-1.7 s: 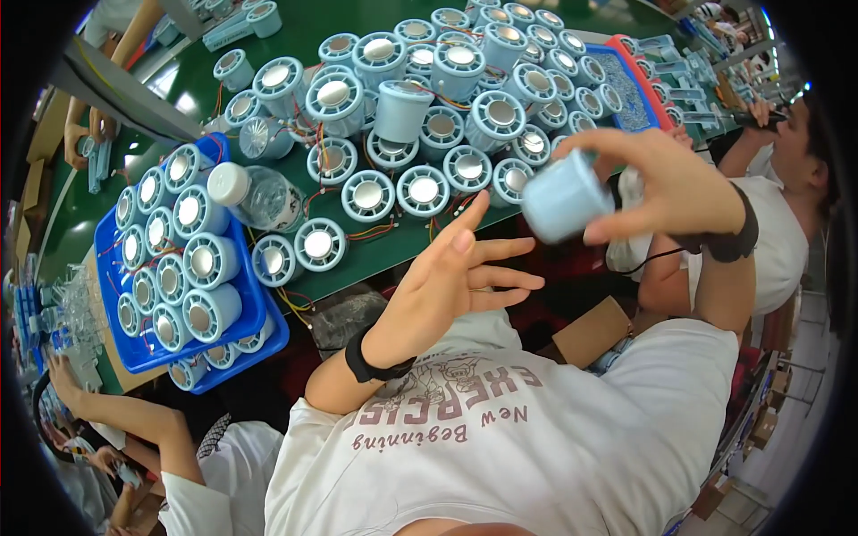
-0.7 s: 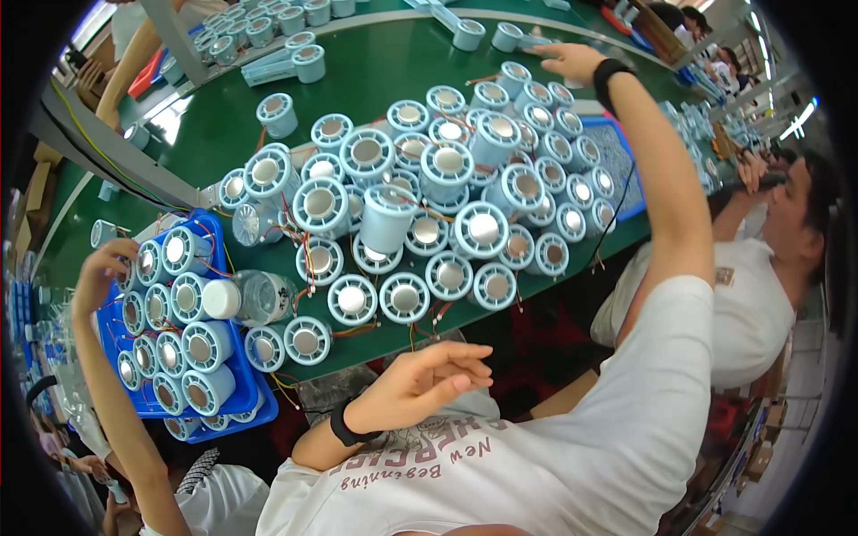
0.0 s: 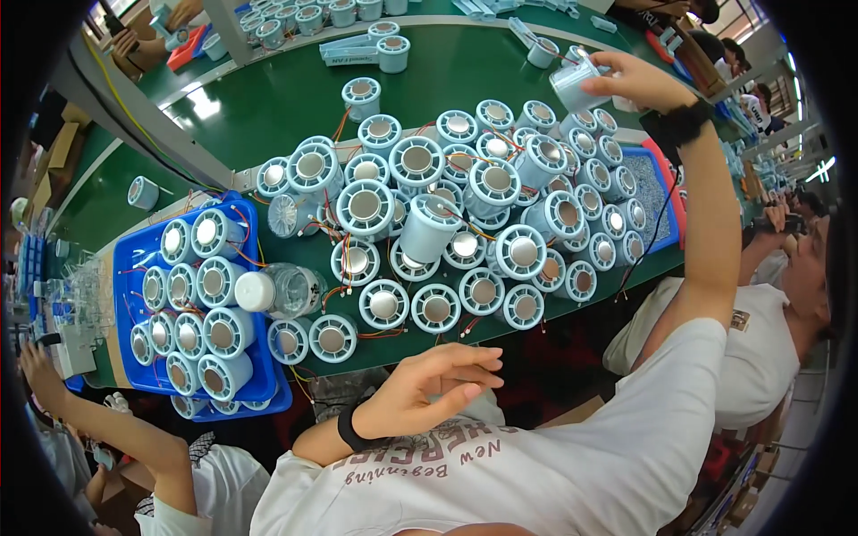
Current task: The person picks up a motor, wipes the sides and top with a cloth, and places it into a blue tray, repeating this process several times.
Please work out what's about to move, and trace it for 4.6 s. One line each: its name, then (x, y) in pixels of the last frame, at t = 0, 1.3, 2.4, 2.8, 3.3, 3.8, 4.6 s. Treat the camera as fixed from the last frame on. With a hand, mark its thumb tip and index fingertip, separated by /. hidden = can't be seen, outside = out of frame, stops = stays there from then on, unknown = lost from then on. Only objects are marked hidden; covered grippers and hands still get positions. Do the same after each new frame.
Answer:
light blue motor: (576, 83) (654, 279) (602, 292) stops
light blue motor: (361, 98) (361, 98) (361, 98) (490, 75) (403, 144) (373, 425) (395, 358)
left hand: (471, 393)/(493, 351) (437, 389)/(459, 371) (437, 369)/(453, 357) (430, 366)/(451, 362) (440, 414)/(463, 383) (393, 427)/(378, 360) (390, 387)/(380, 368)
right hand: (586, 88)/(585, 73) (652, 288)/(662, 248) (559, 91)/(569, 66) (496, 101)/(499, 81) (556, 122)/(517, 57) (455, 427)/(366, 358) (410, 364)/(409, 310)

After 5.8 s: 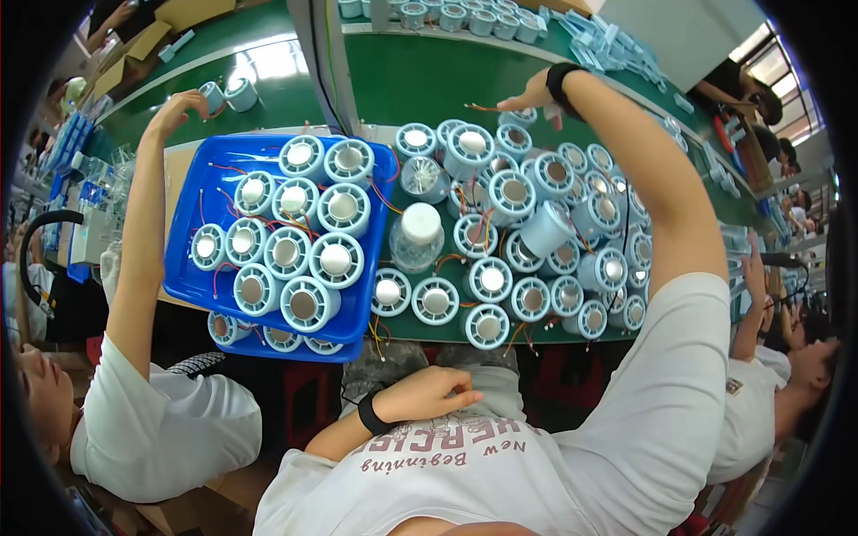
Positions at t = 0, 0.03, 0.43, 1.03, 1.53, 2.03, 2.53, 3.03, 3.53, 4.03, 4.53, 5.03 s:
light blue motor: (519, 115) (523, 116) (582, 97) (521, 408) (504, 397) (513, 418) (533, 407) (665, 345) (669, 338) (672, 316) (677, 317) hidden
left hand: (480, 400)/(461, 400) (479, 398)/(460, 398) (476, 399)/(456, 399) (496, 446)/(515, 381) (486, 405)/(513, 370) (474, 383)/(517, 409) (509, 404)/(520, 406) (511, 392)/(522, 389) (503, 382)/(513, 379) unknown
right hand: (512, 108)/(546, 103) (505, 111)/(539, 107) (589, 106)/(595, 85) (523, 440)/(539, 381) (548, 403)/(552, 364) (530, 455)/(522, 361) (526, 445)/(543, 364) (655, 346)/(678, 343) (662, 329)/(682, 341) (660, 318)/(689, 320) (650, 340)/(684, 343) (676, 308)/(670, 278)

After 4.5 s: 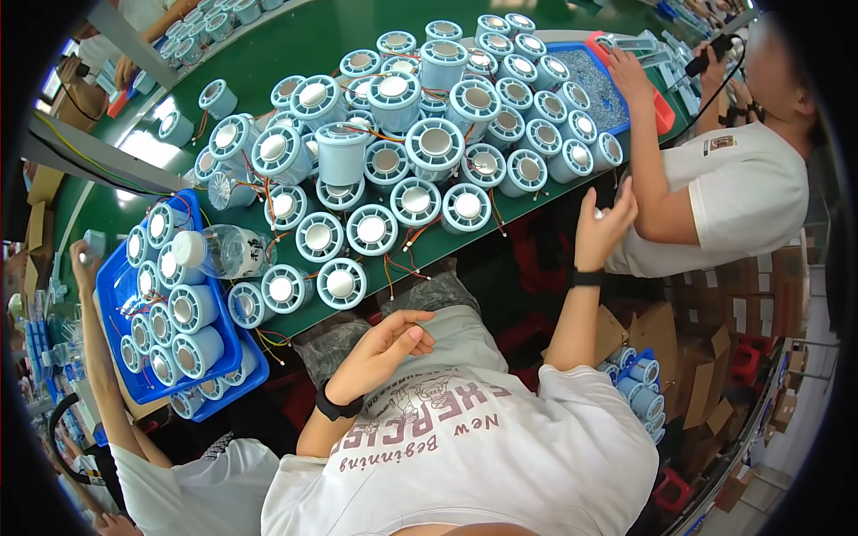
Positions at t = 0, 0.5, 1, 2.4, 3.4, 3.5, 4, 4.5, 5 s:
light blue motor: hidden (227, 87) (227, 87) (337, 347) (310, 402) (306, 399) (314, 355) (306, 339) (294, 324)
right hand: (588, 191)/(630, 176) (515, 141)/(480, 109) (281, 68)/(254, 51) (399, 343)/(364, 261) (405, 389)/(330, 323) (396, 389)/(326, 323) (371, 355)/(314, 316) (356, 337)/(308, 292) (331, 328)/(302, 290)

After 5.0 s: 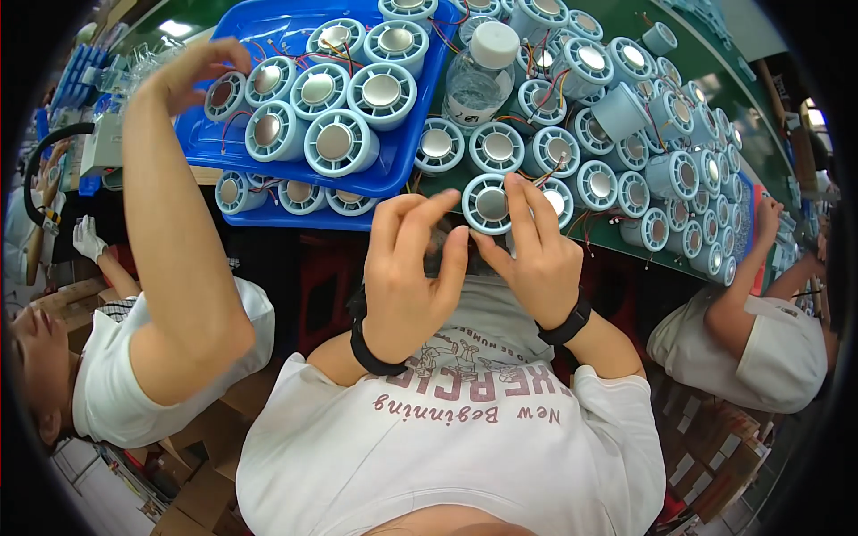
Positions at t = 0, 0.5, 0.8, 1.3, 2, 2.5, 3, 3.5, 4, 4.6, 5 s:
light blue motor: (491, 204) (496, 237) (486, 215) (492, 196) (499, 174) stops
clear water bottle with white cap: (480, 75) (480, 75) (480, 75) (487, 45) (655, 327) (582, 283) hidden hidden hidden hidden hidden
left hand: (454, 241)/(449, 189) (497, 284)/(485, 200) (483, 239)/(476, 180) (496, 221)/(492, 172) (488, 208)/(497, 165) (509, 268)/(514, 239) (478, 270)/(473, 261) (478, 280)/(472, 272) (501, 281)/(496, 276) (516, 296)/(527, 282) (519, 302)/(531, 291)
right hand: (488, 232)/(511, 179) (491, 274)/(515, 206) (500, 134)/(522, 52) (483, 13)/outside (688, 349)/(713, 335) (598, 279)/(608, 288) (538, 265)/(544, 279) (500, 290)/(501, 300) (532, 273)/(533, 277) (627, 346)/(617, 324) (744, 145)/(748, 156)

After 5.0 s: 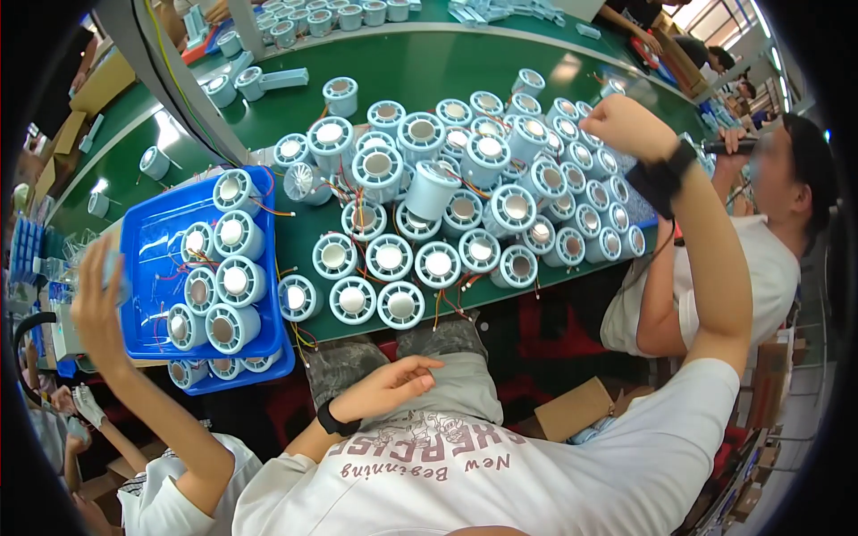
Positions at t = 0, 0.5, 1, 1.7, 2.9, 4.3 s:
light blue motor: (613, 87) (538, 89) (567, 53) (361, 354) (312, 206) (316, 216)
light blue motor: hidden hidden hidden hidden (424, 107) (506, 50)
left hand: (427, 383)/(440, 366) (404, 369)/(412, 355) (409, 381)/(420, 358) (413, 379)/(356, 313) (315, 335)/(341, 315) (377, 377)/(398, 355)
right hand: (580, 126)/(593, 130) (547, 103)/(539, 75) (571, 61)/(568, 31) (424, 350)/(392, 284) (327, 224)/(318, 181) (526, 65)/(504, 35)

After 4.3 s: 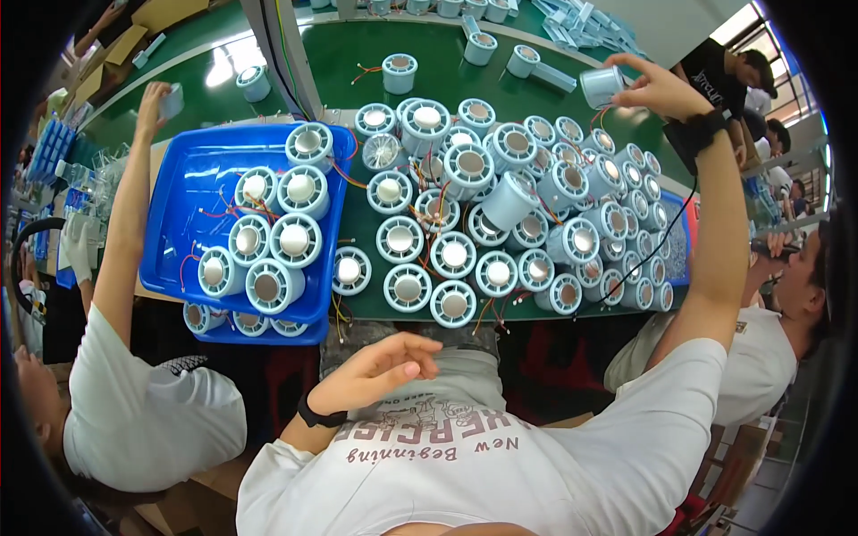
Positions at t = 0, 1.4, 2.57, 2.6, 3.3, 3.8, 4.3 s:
light blue motor: (603, 86) (398, 280) (366, 278) (366, 271) (353, 261) stops
light blue motor: hidden hidden hidden hidden (583, 76) (572, 89) (486, 256)
left hand: (416, 367)/(438, 349) (403, 359)/(376, 336) (367, 303)/(353, 264) (366, 310)/(349, 271) (380, 324)/(341, 276) (391, 348)/(400, 326) (432, 383)/(432, 331)
right hand: (621, 107)/(607, 72) (441, 318)/(399, 239) (397, 302)/(362, 255) (394, 296)/(363, 249) (567, 90)/(556, 55) (579, 107)/(565, 76) (532, 288)/(479, 211)

